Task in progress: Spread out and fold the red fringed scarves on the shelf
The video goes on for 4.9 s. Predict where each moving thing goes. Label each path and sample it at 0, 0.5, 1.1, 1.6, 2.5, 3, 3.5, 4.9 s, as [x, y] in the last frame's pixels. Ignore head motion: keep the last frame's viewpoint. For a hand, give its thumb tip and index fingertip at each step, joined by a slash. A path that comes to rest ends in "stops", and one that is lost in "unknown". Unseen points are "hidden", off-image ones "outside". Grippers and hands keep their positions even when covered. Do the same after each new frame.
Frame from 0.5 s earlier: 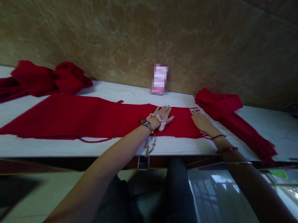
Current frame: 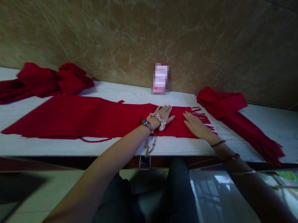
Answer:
left hand: [173, 117]/[171, 109] [174, 117]/[171, 109] [174, 117]/[171, 108] [171, 117]/[168, 109] [171, 127]/[180, 121] [173, 130]/[176, 130] [176, 127]/[177, 119] [173, 131]/[172, 115]
right hand: [183, 122]/[180, 114] [186, 119]/[183, 110] [189, 113]/[188, 106] [182, 112]/[181, 107] [179, 112]/[175, 104] [178, 115]/[173, 109] [177, 115]/[173, 108] [194, 119]/[193, 112]

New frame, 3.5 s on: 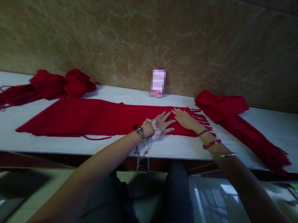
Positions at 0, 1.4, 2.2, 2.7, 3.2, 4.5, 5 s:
left hand: [172, 130]/[174, 121] [169, 134]/[170, 117] [161, 119]/[159, 111] [131, 116]/[134, 109] [141, 113]/[142, 105] [143, 124]/[145, 122] [141, 126]/[146, 123]
right hand: [175, 117]/[171, 111] [191, 122]/[192, 115] [178, 114]/[178, 109] [179, 115]/[178, 109] [153, 118]/[152, 109] [156, 130]/[157, 128] [160, 128]/[159, 127]

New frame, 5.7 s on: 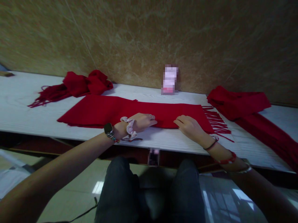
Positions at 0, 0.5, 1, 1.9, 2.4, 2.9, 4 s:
left hand: [150, 123]/[155, 124] [146, 129]/[162, 127] [162, 122]/[164, 116] [157, 115]/[158, 108] [149, 111]/[149, 104] unknown
right hand: [178, 124]/[176, 125] [179, 127]/[177, 127] [178, 127]/[177, 128] [162, 118]/[163, 110] [159, 113]/[159, 105] [189, 109]/[188, 104] [165, 128]/[161, 120]

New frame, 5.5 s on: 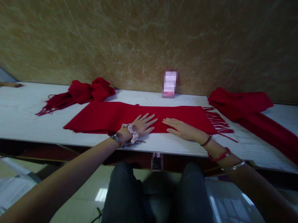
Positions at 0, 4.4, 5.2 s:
red fringed scarf: [140, 116] [132, 119] [137, 120]
right hand: [165, 129]/[160, 122] [151, 120]/[150, 114] [152, 120]/[151, 113]

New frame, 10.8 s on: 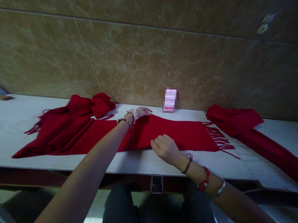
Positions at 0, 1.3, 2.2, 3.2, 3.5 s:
red fringed scarf: [135, 133] [157, 133] [154, 133] [148, 131] [148, 131]
left hand: [151, 114]/[152, 113] [200, 119]/[197, 118] [191, 134]/[188, 126] [177, 138]/[176, 125] [182, 139]/[179, 126]
right hand: [154, 143]/[153, 146] [219, 145]/[213, 143] [199, 129]/[195, 122] [181, 125]/[181, 120] [184, 125]/[184, 119]

